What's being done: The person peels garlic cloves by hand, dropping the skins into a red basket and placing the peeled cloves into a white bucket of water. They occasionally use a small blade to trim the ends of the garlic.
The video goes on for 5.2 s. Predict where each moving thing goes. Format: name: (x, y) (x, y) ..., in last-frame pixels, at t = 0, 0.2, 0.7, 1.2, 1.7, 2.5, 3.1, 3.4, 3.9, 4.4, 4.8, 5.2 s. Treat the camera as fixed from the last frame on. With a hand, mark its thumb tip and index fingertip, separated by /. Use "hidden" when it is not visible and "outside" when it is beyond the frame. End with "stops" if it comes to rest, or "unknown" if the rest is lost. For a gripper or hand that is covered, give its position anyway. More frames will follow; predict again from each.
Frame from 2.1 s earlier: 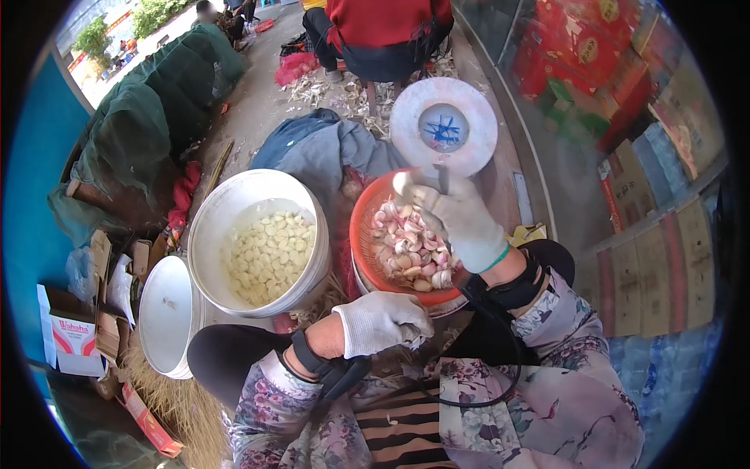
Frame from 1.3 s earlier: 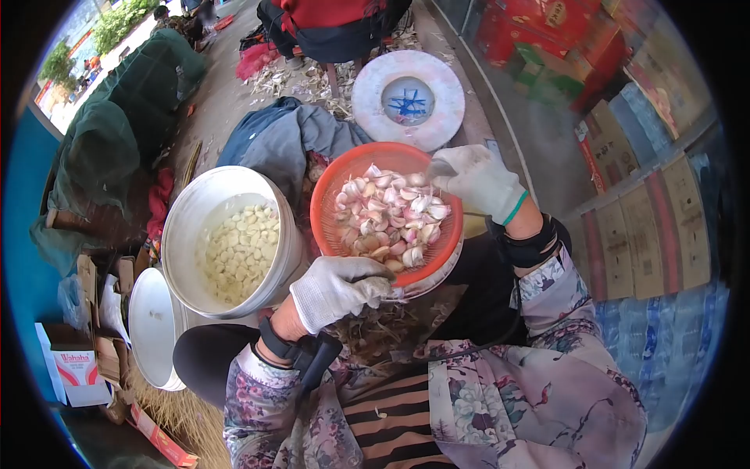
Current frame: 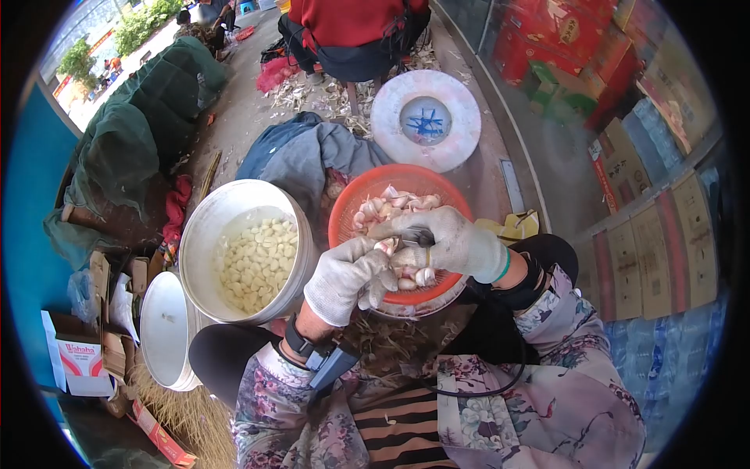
small metal knife: (415, 236) (418, 236) (405, 255) (423, 221) (405, 240) (384, 280) (412, 220) (404, 211) (413, 210) (309, 169) (444, 192) (440, 224)
garlic clove: (386, 246) (390, 242) (382, 251) (386, 230) (379, 237) (353, 226) (378, 234) (379, 238) (383, 235) (243, 237) hidden hidden
left hand: (379, 253)/(387, 250) (374, 244)/(380, 245) (369, 247)/(372, 253) (342, 239)/(354, 242) (367, 245)/(375, 239) (345, 232)/(362, 232) (377, 254)/(383, 262) (376, 261)/(382, 266) (380, 291)/(388, 286) (398, 363)/(393, 343) (385, 342)/(398, 331) (398, 332)/(408, 318)
right hand: (396, 265)/(378, 230) (400, 259)/(386, 230) (394, 266)/(386, 238) (395, 240)/(381, 218) (389, 252)/(375, 223) (387, 273)/(373, 257) (390, 242)/(379, 223) (392, 231)/(375, 225) (394, 230)/(379, 228) (284, 192)/(284, 197) (431, 210)/(431, 205) (441, 228)/(443, 217)

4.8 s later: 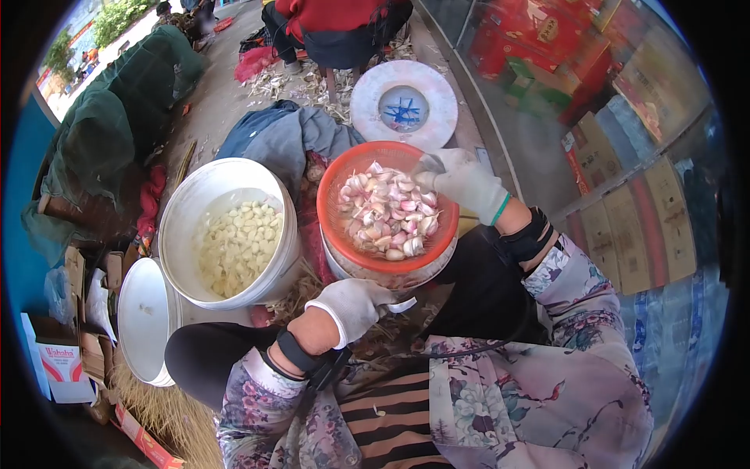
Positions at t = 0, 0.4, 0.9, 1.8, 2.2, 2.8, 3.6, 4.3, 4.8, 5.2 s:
small metal knife: (431, 163) (425, 197) (419, 170) (387, 190) (390, 184) (405, 179) (394, 211) (408, 190) (400, 195) (400, 187)
garlic clove: hidden hidden (416, 189) (371, 216) (368, 210) (377, 190) (371, 215) (373, 205) (371, 209) (367, 212)
left hand: (377, 313)/(390, 301) (392, 299)/(401, 284) (402, 312)/(391, 287) (356, 229)/(356, 231) (349, 221)/(351, 219) (334, 217)/(337, 216) (361, 226)/(358, 212) (347, 213)/(358, 219) (349, 217)/(356, 223) (358, 224)/(367, 229)
right hand: (420, 179)/(419, 175) (426, 200)/(428, 190) (423, 188)/(406, 182) (379, 212)/(368, 205) (382, 201)/(365, 192) (384, 196)/(369, 186) (378, 223)/(373, 205) (381, 212)/(367, 197) (379, 213)/(369, 199) (382, 205)/(366, 207)

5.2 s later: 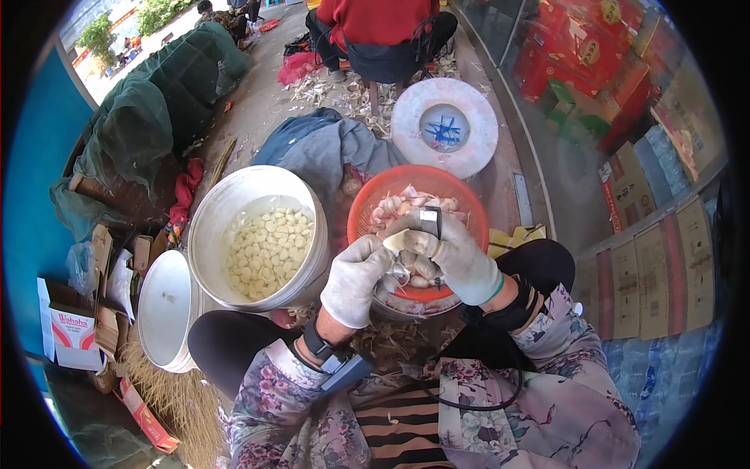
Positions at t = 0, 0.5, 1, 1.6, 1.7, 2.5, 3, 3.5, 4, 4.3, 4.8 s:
small metal knife: (430, 222) (434, 216) (371, 159) (466, 218) (460, 224) (445, 239) (433, 219) (432, 221) (434, 214) (420, 234) (426, 233)
garlic clove: (395, 242) (403, 236) (307, 199) hidden hidden hidden hidden hidden hidden hidden hidden
garlic clove: hidden hidden hidden hidden hidden (417, 243) (403, 244) (405, 246) (397, 237) stops
left hand: (385, 252)/(394, 257) (379, 257)/(390, 257) (385, 346)/(402, 334) (403, 315)/(414, 302) (408, 308)/(417, 295) (400, 256)/(403, 238) (396, 254)/(398, 238) (389, 254)/(396, 249) (372, 238)/(384, 241) (374, 239)/(384, 241) (369, 242)/(374, 233)
right hand: (410, 238)/(394, 237) (414, 231)/(400, 224) (352, 174)/(339, 180) (459, 229)/(460, 215) (457, 236)/(456, 220) (431, 250)/(431, 231) (417, 237)/(404, 228) (414, 240)/(408, 239) (412, 232)/(400, 216) (398, 248)/(393, 228) (405, 245)/(398, 230)

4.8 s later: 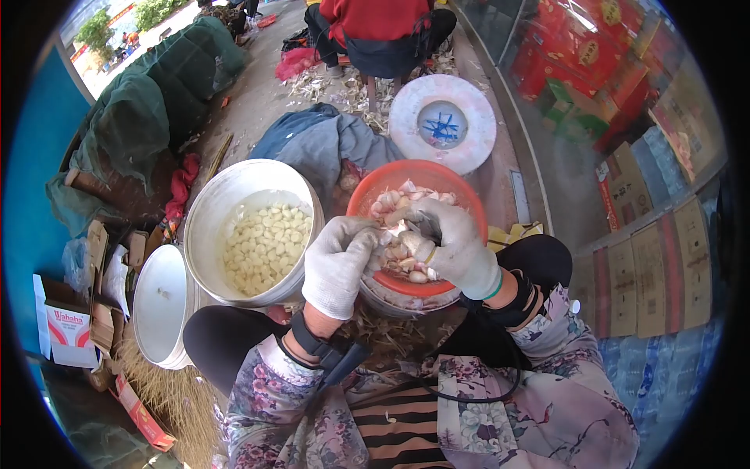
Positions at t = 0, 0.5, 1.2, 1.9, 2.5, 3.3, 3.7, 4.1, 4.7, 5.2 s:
small metal knife: (427, 226) (408, 252) (437, 230) (431, 222) (435, 206) (468, 207) (461, 225) (448, 202) (427, 214) (430, 212)
garlic clove: (395, 230) (392, 246) (402, 231) (397, 243) (408, 223) hidden hidden hidden hidden hidden
garlic clove: hidden hidden hidden hidden hidden hidden hidden (415, 231) (402, 225) (401, 224)
left hand: (369, 235)/(373, 227) (381, 250)/(386, 237) (359, 229)/(374, 230) (377, 240)/(384, 250) (393, 261)/(402, 264) (405, 329)/(418, 313) (408, 300)/(419, 289) (404, 248)/(404, 229) (404, 235)/(403, 226) (394, 234)/(399, 226)
right hand: (405, 239)/(398, 223) (403, 256)/(400, 234) (413, 245)/(399, 222) (409, 244)/(390, 240) (420, 215)/(403, 219) (459, 224)/(457, 212) (464, 239)/(462, 221) (432, 224)/(428, 213) (408, 231)/(406, 227) (413, 228)/(406, 226)

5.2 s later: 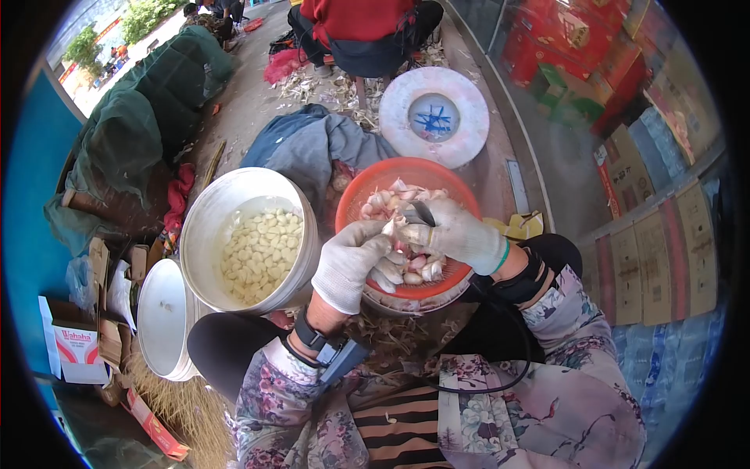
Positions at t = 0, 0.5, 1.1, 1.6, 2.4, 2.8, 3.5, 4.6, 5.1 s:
small metal knife: (418, 213) (429, 213) (428, 207) (417, 209) (413, 221) (434, 209) (416, 228) (428, 200) (350, 167)
garlic clove: (389, 227) (397, 232) (398, 231) (390, 235) (388, 232) (398, 221) (387, 250) (404, 215) hidden
left hand: (382, 239)/(388, 230) (386, 239)/(395, 237) (383, 246)/(387, 236) (373, 244)/(377, 238) (370, 239)/(377, 235) (350, 230)/(362, 227) (366, 238)/(375, 247) (385, 290)/(388, 294) (386, 350)/(390, 335)
right hand: (402, 232)/(395, 229) (413, 233)/(395, 214) (410, 226)/(395, 215) (404, 230)/(387, 218) (394, 239)/(381, 228) (410, 227)/(394, 213) (398, 253)/(387, 240) (426, 209)/(407, 212) (333, 194)/(326, 190)

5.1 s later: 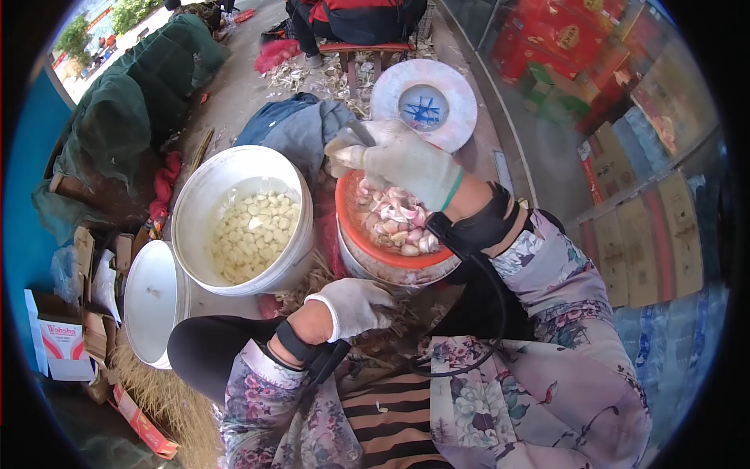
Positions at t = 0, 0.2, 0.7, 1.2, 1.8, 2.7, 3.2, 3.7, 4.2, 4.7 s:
small metal knife: (360, 132) (432, 161) (428, 213) (445, 171) (423, 172) (427, 192) (430, 184) (426, 194) (424, 203) (425, 195)
garlic clove: hidden hidden hidden (417, 194) (394, 191) (397, 205) (398, 205) (396, 198) (398, 206) (396, 212)
left hand: (387, 321)/(390, 307) (390, 307)/(399, 298) (401, 255)/(407, 249) (396, 217)/(397, 197) (385, 209)/(380, 188) (380, 218)/(384, 211) stops
right hand: (344, 156)/(335, 155) (418, 177)/(416, 175) (420, 227)/(426, 207) (428, 191)/(423, 184) (410, 188)/(393, 177) (404, 210)/(395, 200) (415, 207)/(394, 188) (401, 211)/(392, 184) (407, 221)/(392, 198) (411, 220)/(394, 205)

